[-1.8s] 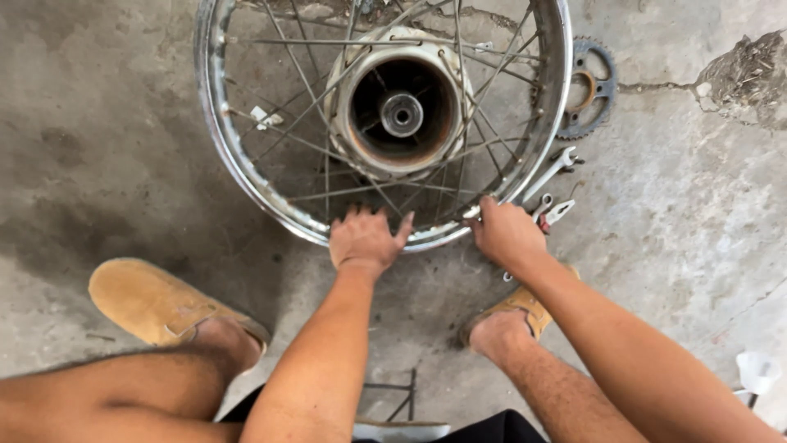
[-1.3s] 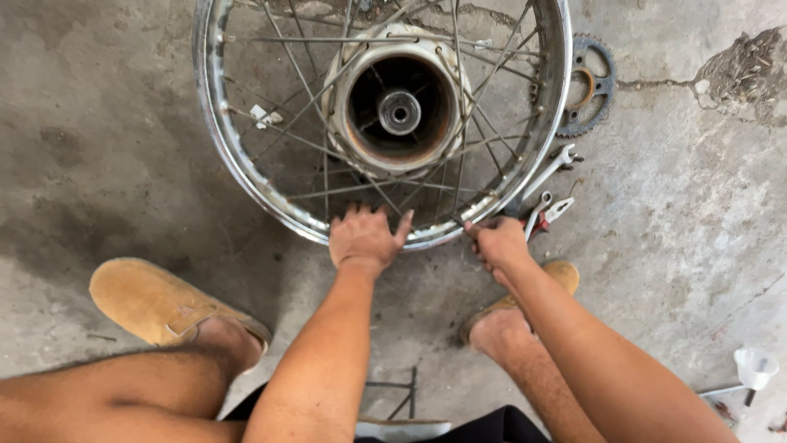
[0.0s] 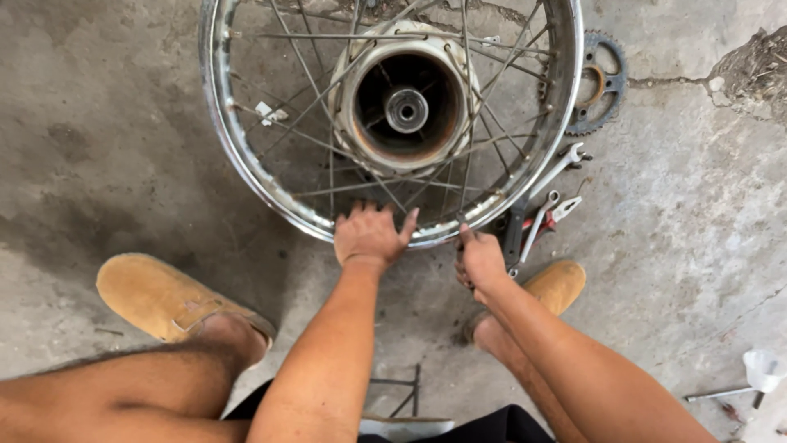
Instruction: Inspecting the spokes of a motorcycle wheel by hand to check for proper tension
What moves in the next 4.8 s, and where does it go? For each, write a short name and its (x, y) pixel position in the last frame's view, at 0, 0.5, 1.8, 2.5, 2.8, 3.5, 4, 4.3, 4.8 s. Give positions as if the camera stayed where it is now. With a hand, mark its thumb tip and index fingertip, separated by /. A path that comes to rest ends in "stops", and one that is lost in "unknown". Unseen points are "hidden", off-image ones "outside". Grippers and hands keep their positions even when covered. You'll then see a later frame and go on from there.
chrome spoked motorcycle wheel: (406, 111) (407, 109) (396, 100) (398, 104) (391, 104) (394, 102) stops
small dark spoke wrench: (464, 234) (465, 228) (479, 203) (499, 179) (508, 183) (473, 229) (477, 208) (477, 197) (474, 219)
right hand: (465, 226)/(457, 247) (465, 228)/(459, 250) (481, 208)/(494, 231) (522, 152)/(540, 158) (513, 204)/(513, 184) (471, 219)/(466, 231) (482, 211)/(496, 218) (486, 205)/(505, 196) (478, 230)/(481, 224)

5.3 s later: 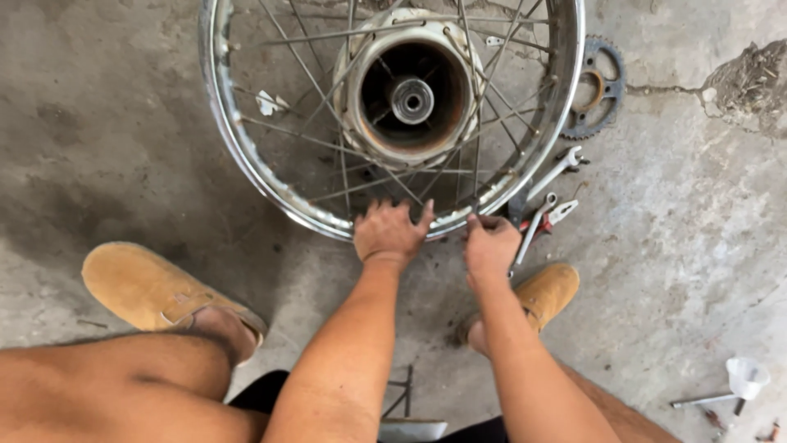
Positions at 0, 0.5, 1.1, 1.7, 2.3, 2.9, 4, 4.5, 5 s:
chrome spoked motorcycle wheel: (412, 102) (408, 104) (407, 106) (405, 103) (403, 100) (399, 87) (421, 64) (415, 101) (412, 92)
small dark spoke wrench: (475, 217) (476, 216) (466, 218) (474, 217) (469, 220) (468, 213) (431, 221) (444, 239) (447, 224)
left hand: (431, 207)/(408, 211) (430, 209)/(409, 211) (430, 211)/(408, 213) (430, 207)/(406, 210) (428, 206)/(402, 211) (427, 199)/(400, 204) (405, 175)/(378, 114) (425, 171)/(360, 128) (416, 174)/(367, 137)
right hand: (476, 218)/(479, 223) (477, 217)/(480, 221) (464, 217)/(468, 221) (467, 219)/(472, 219) (461, 222)/(467, 219) (459, 217)/(466, 213) (422, 232)/(421, 220) (440, 250)/(441, 240) (444, 234)/(443, 227)

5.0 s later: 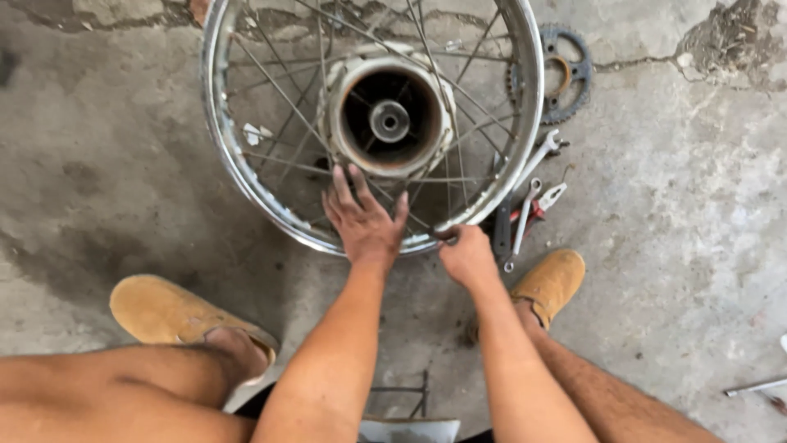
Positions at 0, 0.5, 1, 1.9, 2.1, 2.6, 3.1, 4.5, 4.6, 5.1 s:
small dark spoke wrench: (444, 235) (442, 231) (441, 252) (459, 250) (457, 247) (452, 237) (449, 236) (454, 236) (456, 233) (443, 237)
right hand: (441, 245)/(440, 238) (440, 239)/(441, 235) (449, 258)/(430, 245) (457, 254)/(462, 265) (454, 249)/(463, 256) (460, 241)/(474, 247) (453, 240)/(464, 249) (451, 239)/(464, 245) (461, 238)/(472, 244) (446, 243)/(452, 252)

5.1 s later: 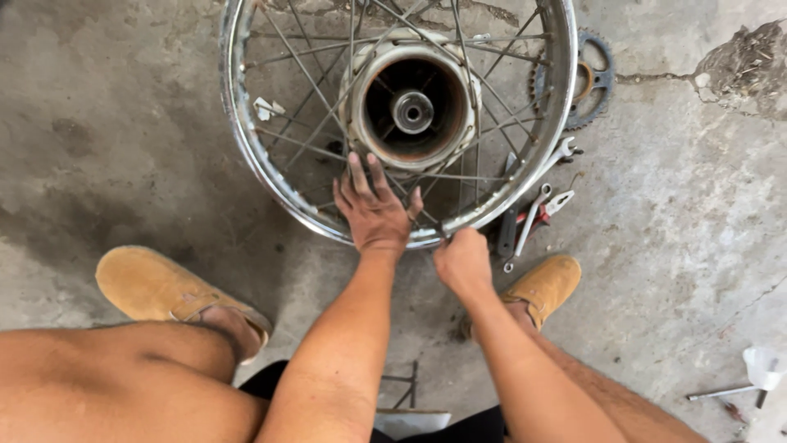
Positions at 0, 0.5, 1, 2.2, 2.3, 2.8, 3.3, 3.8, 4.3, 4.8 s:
small dark spoke wrench: (443, 234) (443, 223) (453, 229) (426, 238) (425, 240) (452, 233) (452, 221) (440, 230) (426, 239) (425, 243)
right hand: (445, 240)/(449, 249) (449, 219)/(462, 221) (453, 233)/(467, 241) (422, 244)/(420, 253) (422, 246)/(417, 255) (456, 241)/(464, 253) (456, 223)/(463, 230) (434, 236)/(437, 236) (424, 241)/(414, 257) (425, 239)/(422, 255)

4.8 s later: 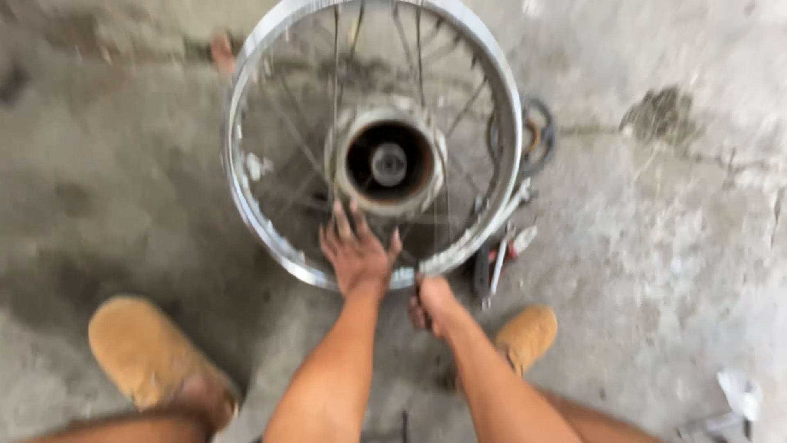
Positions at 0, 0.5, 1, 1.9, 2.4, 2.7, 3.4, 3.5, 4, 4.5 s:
chrome spoked motorcycle wheel: (389, 164) (391, 165) (395, 155) (387, 145) (381, 142) stops
small dark spoke wrench: (419, 283) (414, 271) (414, 262) (415, 254) (409, 252) (407, 253) (406, 256) (407, 260) (435, 246) (433, 235)
left hand: (395, 229)/(354, 204) (398, 228)/(355, 201) (387, 260)/(362, 223) (376, 278)/(358, 215) (381, 270)/(354, 209) (380, 274)/(355, 215) (379, 278)/(352, 216) (378, 283)/(351, 221) (381, 280)/(353, 215) (382, 279)/(351, 214)
right hand: (419, 280)/(417, 294) (412, 270)/(410, 292) (413, 262)/(408, 281) (399, 251)/(393, 265) (399, 251)/(393, 266) (403, 253)/(401, 266) (395, 254)/(388, 275) (407, 258)/(400, 272) (435, 255)/(440, 252) (430, 248)/(432, 236)

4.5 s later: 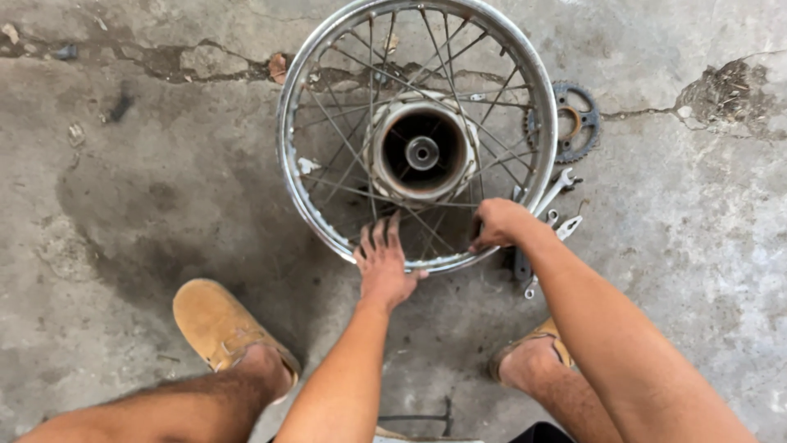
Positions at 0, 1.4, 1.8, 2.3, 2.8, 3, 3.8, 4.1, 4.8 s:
chrome spoked motorcycle wheel: (422, 153) (422, 152) (424, 151) (427, 149) (425, 148) (426, 147) (437, 145) (434, 150) (438, 152)
small dark spoke wrench: (476, 236) (476, 239) (480, 246) (476, 257) (484, 261) (466, 264) (492, 258) (480, 264) (480, 258)
left hand: (425, 276)/(396, 214) (425, 274)/(396, 211) (426, 274)/(398, 211) (428, 273)/(400, 211) (425, 274)/(400, 211) (413, 270)/(398, 208) (442, 273)/(386, 202) (440, 277)/(378, 212) (439, 277)/(377, 213)
right hand: (473, 248)/(475, 237) (471, 243)/(480, 237) (476, 256)/(490, 241) (461, 260)/(474, 257) (475, 265)/(489, 245) (462, 271)/(470, 255) (489, 265)/(491, 259) (477, 271)/(477, 264) (481, 265)/(480, 262)

